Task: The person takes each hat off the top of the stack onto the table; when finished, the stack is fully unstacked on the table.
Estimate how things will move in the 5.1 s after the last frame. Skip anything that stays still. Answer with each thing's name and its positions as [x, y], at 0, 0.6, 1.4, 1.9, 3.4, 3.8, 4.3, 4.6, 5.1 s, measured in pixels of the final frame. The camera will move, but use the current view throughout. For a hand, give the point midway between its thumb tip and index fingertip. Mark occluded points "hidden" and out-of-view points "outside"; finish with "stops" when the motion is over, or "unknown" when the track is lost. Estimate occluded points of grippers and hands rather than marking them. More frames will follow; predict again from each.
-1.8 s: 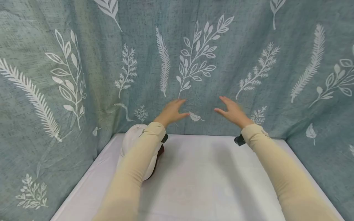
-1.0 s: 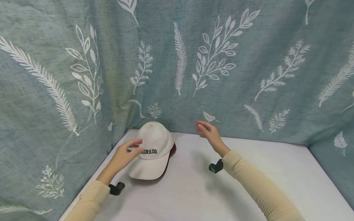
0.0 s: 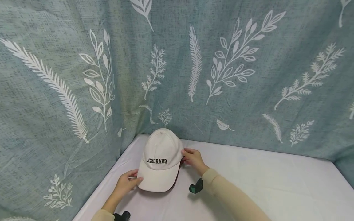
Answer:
white COLORADO baseball cap: [160, 160] [161, 155] [230, 152] [261, 166] [259, 173] stops
navy baseball cap with white R: hidden hidden [161, 161] [161, 161] [161, 161] [161, 161] [161, 162] [161, 162] [168, 150]
left hand: [135, 172] [135, 169] [195, 164] [224, 175] [172, 157] [135, 168] [134, 173] [134, 172] [140, 160]
right hand: [176, 149] [174, 145] [238, 139] [266, 156] [227, 132] [187, 144] [176, 149] [175, 150] [184, 138]

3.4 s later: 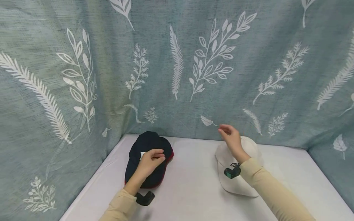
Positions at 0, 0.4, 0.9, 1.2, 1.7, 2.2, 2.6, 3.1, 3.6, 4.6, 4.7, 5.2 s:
navy baseball cap with white R: [147, 158] [147, 158] [148, 159] [148, 159] [154, 147] [187, 146] [196, 154] [194, 158] stops
red COLORADO baseball cap: hidden hidden hidden hidden [148, 161] [148, 161] [148, 161] [148, 161] [148, 161] [149, 162] [150, 162] [152, 153]
left hand: [158, 153] [122, 167] [122, 172] [121, 171] [127, 159] [159, 156] [171, 165] [171, 169] [165, 166] [123, 173] [124, 173] [124, 164]
right hand: [211, 127] [173, 141] [163, 146] [162, 147] [170, 135] [200, 135] [207, 142] [205, 145] [190, 136] [165, 149] [165, 148] [167, 138]

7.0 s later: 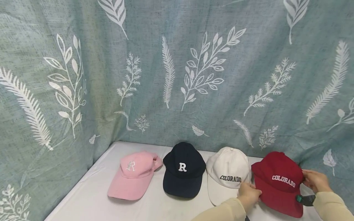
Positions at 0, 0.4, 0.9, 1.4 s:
left hand: [249, 189] [251, 193] [196, 164] [109, 173]

